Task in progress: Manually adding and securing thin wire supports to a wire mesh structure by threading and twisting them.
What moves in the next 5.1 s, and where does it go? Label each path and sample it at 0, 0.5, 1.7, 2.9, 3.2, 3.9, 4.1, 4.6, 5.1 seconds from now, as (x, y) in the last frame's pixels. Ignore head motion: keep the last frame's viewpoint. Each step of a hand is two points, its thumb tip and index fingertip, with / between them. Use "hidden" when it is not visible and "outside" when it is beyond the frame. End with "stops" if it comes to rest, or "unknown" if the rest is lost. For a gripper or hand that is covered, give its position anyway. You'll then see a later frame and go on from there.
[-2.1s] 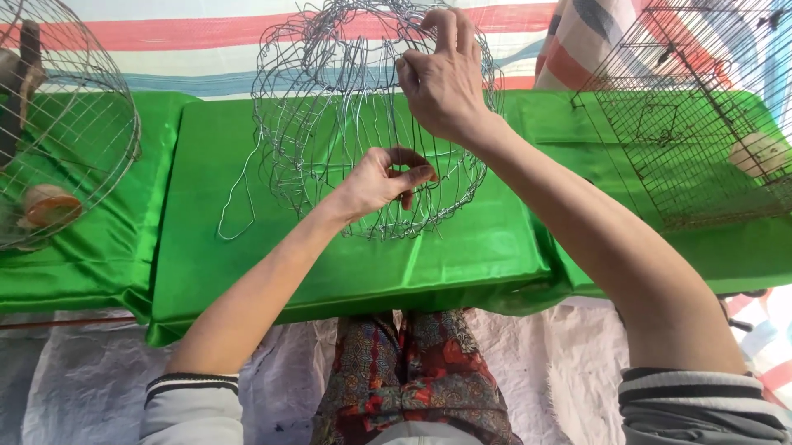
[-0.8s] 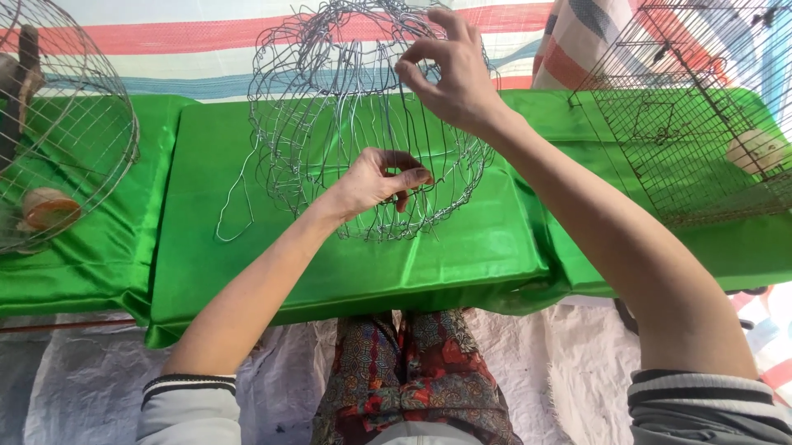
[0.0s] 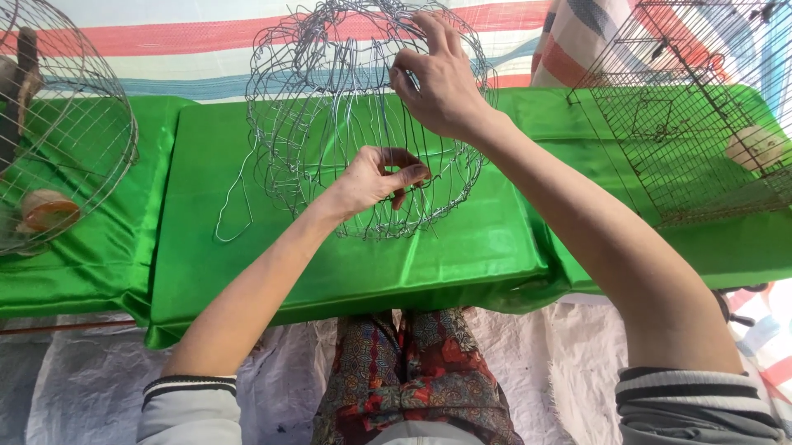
left hand: (425, 174)/(427, 178) (426, 176)/(430, 178) (426, 142)/(426, 150) (423, 171)/(425, 176) (413, 190)/(420, 183) (415, 198)/(418, 191) (415, 201)/(417, 195) (418, 203)/(416, 200) (428, 208)/(417, 206)
right hand: (396, 74)/(402, 74) (435, 84)/(433, 71) (433, 199)/(416, 191) (419, 223)/(421, 216) (420, 226)/(420, 218) (426, 230)/(425, 223) (427, 231)/(430, 223) (436, 156)/(434, 156) (413, 98)/(398, 82)

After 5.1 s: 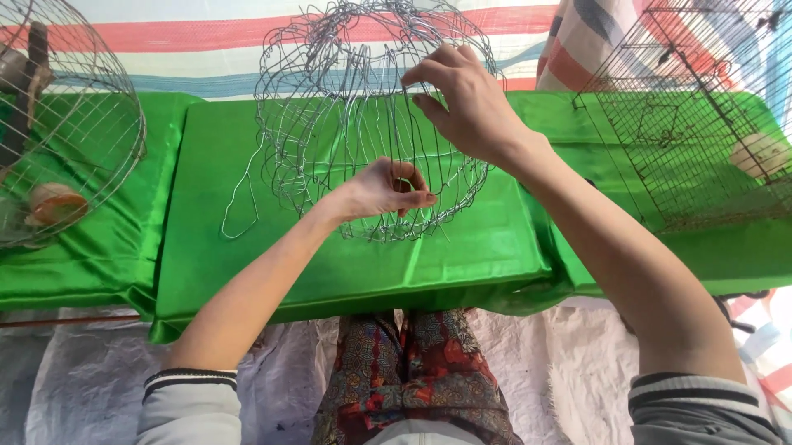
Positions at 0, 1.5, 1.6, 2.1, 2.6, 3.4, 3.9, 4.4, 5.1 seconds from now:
left hand: (434, 206)/(423, 204) (416, 140)/(402, 124) (414, 142)/(404, 126) (408, 131)/(408, 124) (416, 136)/(412, 127) (407, 118)/(417, 117) (396, 104)/(401, 95) (383, 103)/(391, 93) (398, 106)/(404, 94)
right hand: (422, 96)/(408, 80) (402, 93)/(402, 86) (402, 93)/(402, 83) (401, 92)/(404, 83) (411, 79)/(408, 87) (425, 56)/(413, 60) (574, 172)/(573, 172) (579, 217)/(605, 213) (600, 213)/(614, 214)

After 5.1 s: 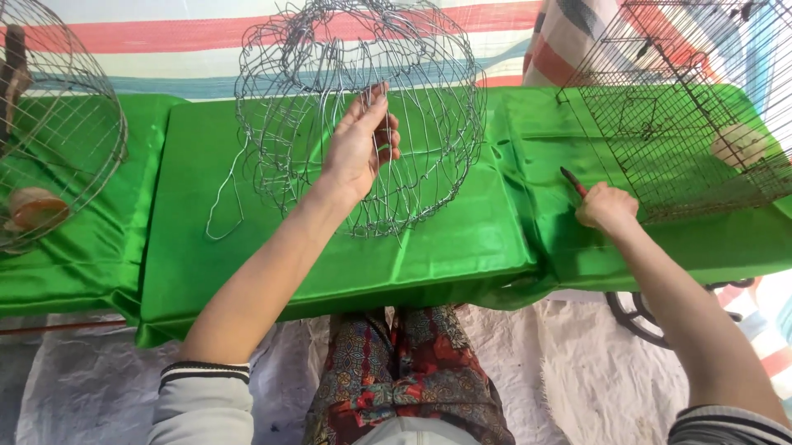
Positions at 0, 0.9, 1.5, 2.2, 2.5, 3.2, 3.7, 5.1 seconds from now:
red-handled cutting pliers: (589, 199) (450, 56) (443, 59) (456, 48) (583, 121) (585, 198) (592, 201) (592, 201)
right hand: (589, 205)/(602, 205) (488, 71)/(462, 38) (484, 76)/(449, 47) (504, 62)/(463, 41) (581, 141)/(597, 146) (573, 196)/(601, 193) (397, 212)/(388, 204) (389, 221)/(387, 204)

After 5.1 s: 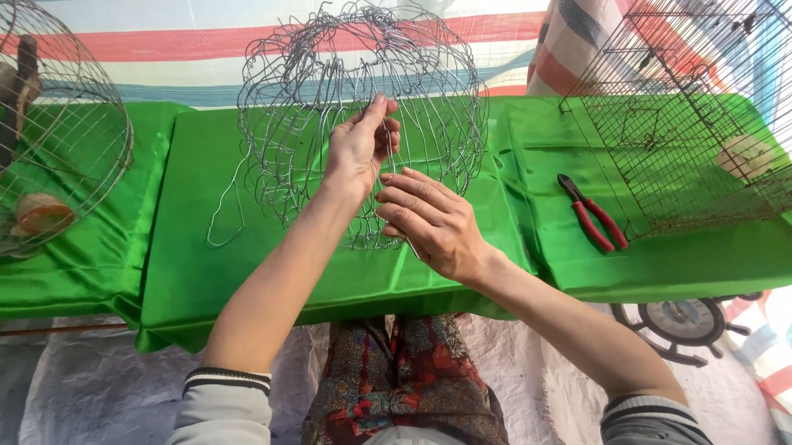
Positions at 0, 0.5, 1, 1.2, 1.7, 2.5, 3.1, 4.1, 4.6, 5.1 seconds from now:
left hand: (378, 96)/(391, 106) (376, 96)/(390, 109) (380, 92)/(391, 106) (379, 94)/(393, 103) (376, 103)/(395, 103) (378, 92)/(386, 120) (380, 93)/(387, 120) (381, 90)/(393, 125) (383, 90)/(395, 123) (383, 86)/(390, 115)
right hand: (378, 230)/(377, 212) (375, 228)/(383, 215) (379, 228)/(387, 214) (380, 230)/(379, 208) (425, 222)/(388, 198) (397, 156)/(388, 172) (393, 158)/(413, 189) (389, 158)/(408, 198) (397, 163)/(413, 204) (401, 206)/(396, 233)

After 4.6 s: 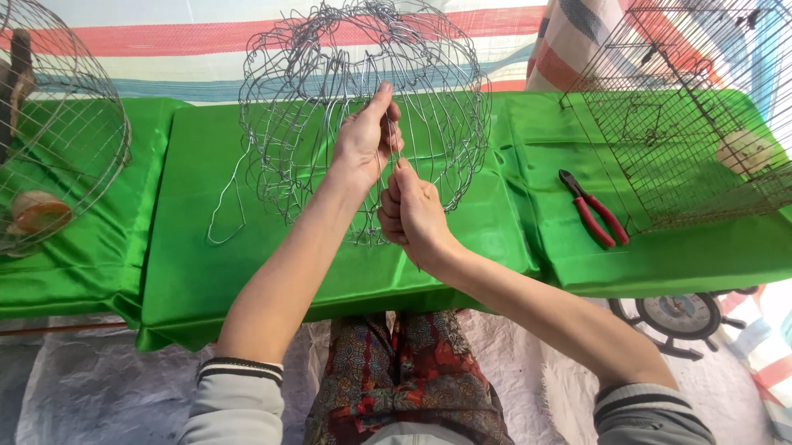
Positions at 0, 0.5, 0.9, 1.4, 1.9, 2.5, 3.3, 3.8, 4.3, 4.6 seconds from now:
left hand: (386, 87)/(397, 120) (385, 83)/(393, 112) (383, 84)/(391, 114) (384, 83)/(392, 112) (417, 166)/(413, 157) (408, 189)/(405, 196) (404, 166)/(399, 183) (406, 154)/(401, 162) stops
right hand: (400, 161)/(416, 202) (405, 203)/(399, 231) (400, 223)/(402, 231) (406, 218)/(400, 218) (406, 222)/(399, 210) (416, 232)/(408, 213) (417, 220)/(428, 204) (416, 212)/(420, 205) (406, 214)/(421, 197) (410, 214)/(408, 201)

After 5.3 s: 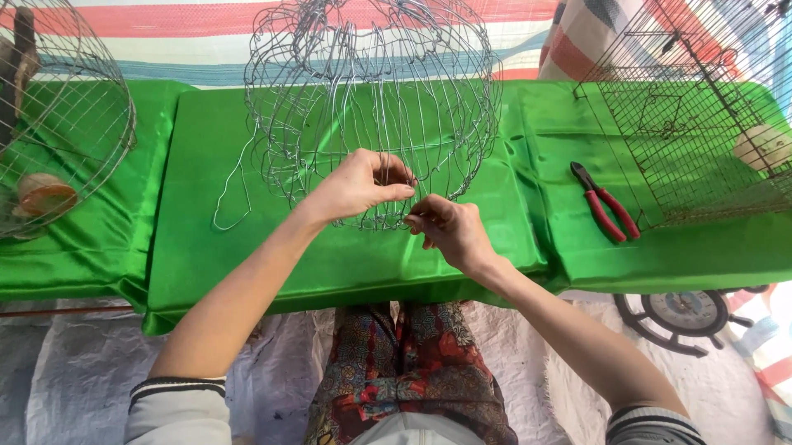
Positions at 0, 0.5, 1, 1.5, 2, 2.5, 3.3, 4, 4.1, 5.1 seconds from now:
left hand: (408, 195)/(411, 186) (410, 194)/(415, 188) (412, 190)/(412, 186) (419, 193)/(411, 192) (419, 194)/(412, 182) (420, 188)/(404, 164) (407, 227)/(401, 221) (420, 215)/(414, 215) (421, 213)/(411, 209) (409, 215)/(412, 209)
right hand: (410, 219)/(411, 218) (415, 222)/(410, 215) (418, 219)/(413, 214) (421, 180)/(419, 158) (431, 183)/(431, 186) (425, 196)/(429, 178) (419, 192)/(431, 174) (419, 181)/(435, 163) (419, 179)/(434, 161) (420, 186)/(435, 167)

